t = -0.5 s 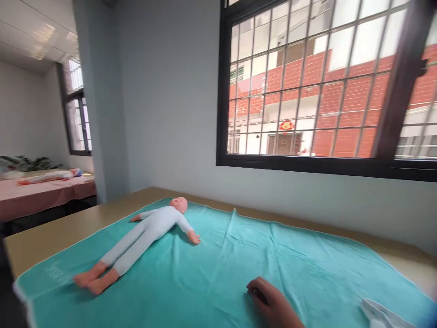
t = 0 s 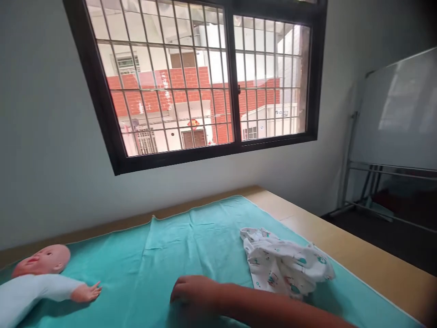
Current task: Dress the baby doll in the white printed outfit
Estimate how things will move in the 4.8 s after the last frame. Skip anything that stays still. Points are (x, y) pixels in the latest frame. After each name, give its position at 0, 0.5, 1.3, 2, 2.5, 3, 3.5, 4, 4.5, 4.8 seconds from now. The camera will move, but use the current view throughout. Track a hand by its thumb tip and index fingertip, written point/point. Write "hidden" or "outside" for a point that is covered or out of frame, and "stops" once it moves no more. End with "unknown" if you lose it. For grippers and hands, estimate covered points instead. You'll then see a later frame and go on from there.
white printed baby shirt: (270, 264) (269, 280) (271, 263) (187, 230) (136, 255) (146, 214) (168, 218) (180, 251) (186, 258) (170, 268)
white printed baby pants: (311, 264) (311, 264) (289, 224) (270, 242) (250, 240) stops
right hand: (181, 319)/(171, 308) (260, 240)/(260, 239) (294, 213)/(293, 216) (281, 233)/(271, 229) (176, 303)/(171, 261) (198, 186)/(196, 184) (203, 194)/(202, 192) (205, 190)/(204, 194) (172, 207)/(173, 215) (162, 209)/(164, 220)

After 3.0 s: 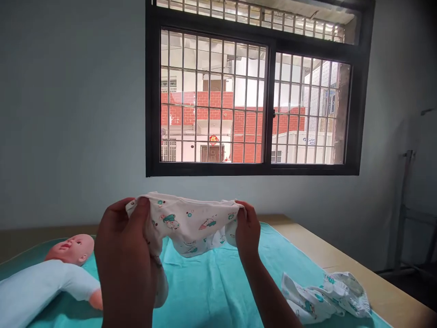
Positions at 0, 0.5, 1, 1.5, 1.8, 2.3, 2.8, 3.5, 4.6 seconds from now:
white printed baby shirt: (191, 226) (205, 236) (234, 287) (238, 300) (227, 312) (188, 263) (182, 261) (210, 295) (187, 312)
right hand: (242, 205)/(237, 202) (239, 214)/(237, 212) (244, 211)/(241, 215) (214, 223)/(211, 233) (208, 225)/(208, 238) (186, 275)/(210, 284) (175, 284)/(179, 280) (250, 219)/(253, 231) (232, 255)/(230, 255)

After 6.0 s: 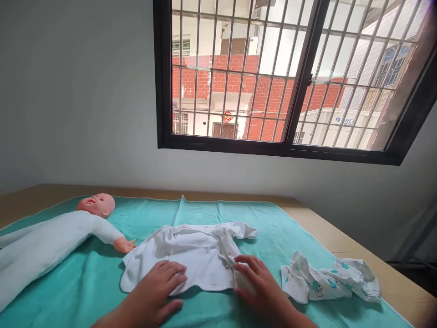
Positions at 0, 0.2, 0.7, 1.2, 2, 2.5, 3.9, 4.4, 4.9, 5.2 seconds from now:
white printed baby shirt: (195, 257) (194, 259) (196, 258) (193, 272) (184, 268) (192, 266) (194, 274) (201, 279) (208, 275) (207, 273)
left hand: (182, 305)/(190, 284) (156, 302)/(169, 283) (145, 291)/(155, 287) (145, 305)/(145, 317) (168, 327)/(180, 318) (171, 316)/(178, 317) (170, 319)/outside (203, 261)/(210, 252) (212, 239)/(213, 236) (210, 238)/(213, 238)
right hand: (238, 283)/(232, 268) (243, 301)/(235, 276) (252, 262)/(250, 267) (249, 268)/(248, 275) (227, 248)/(230, 255) (234, 231)/(235, 238) (242, 305)/(246, 315) (238, 309)/(242, 311) (239, 300)/(237, 298) (228, 267)/(225, 258)

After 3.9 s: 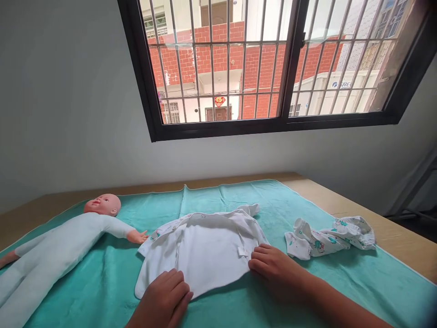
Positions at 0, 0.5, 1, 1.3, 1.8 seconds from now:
white printed baby shirt: (205, 251) (212, 255) (218, 250) (218, 249) (214, 239)
left hand: (188, 289)/(185, 303) (212, 239)/(218, 231) (218, 219)/(220, 217) (217, 219)/(219, 218) (206, 216)/(210, 211)
right hand: (252, 270)/(256, 278) (249, 273)/(252, 275) (249, 267)/(247, 265) (236, 241)/(232, 234) (230, 216)/(220, 212)

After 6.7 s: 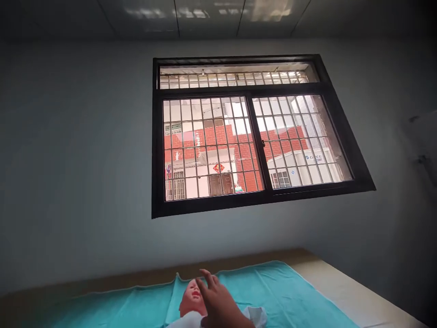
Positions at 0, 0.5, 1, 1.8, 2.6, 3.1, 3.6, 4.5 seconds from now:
baby doll: (191, 319) outside outside outside outside outside outside outside
white printed baby shirt: (254, 317) (254, 317) outside hidden outside outside outside outside

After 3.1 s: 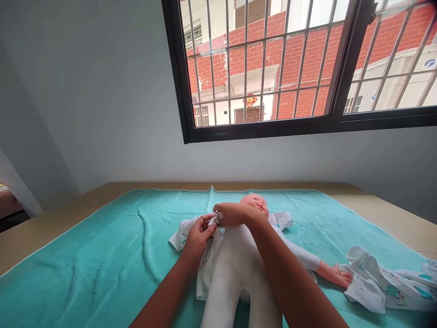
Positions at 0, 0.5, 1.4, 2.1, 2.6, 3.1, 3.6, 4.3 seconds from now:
baby doll: (239, 255) (242, 246) (215, 239) (215, 248) (221, 246) (212, 244) (212, 244) (214, 238)
white printed baby shirt: (207, 255) (199, 249) (184, 237) (179, 264) (172, 238) (179, 245) (179, 245) (199, 252)
right hand: (218, 225)/(214, 222) (256, 211)/(271, 226) (241, 224)/(227, 214) (231, 223)/(227, 231) (232, 221)/(224, 224) unknown

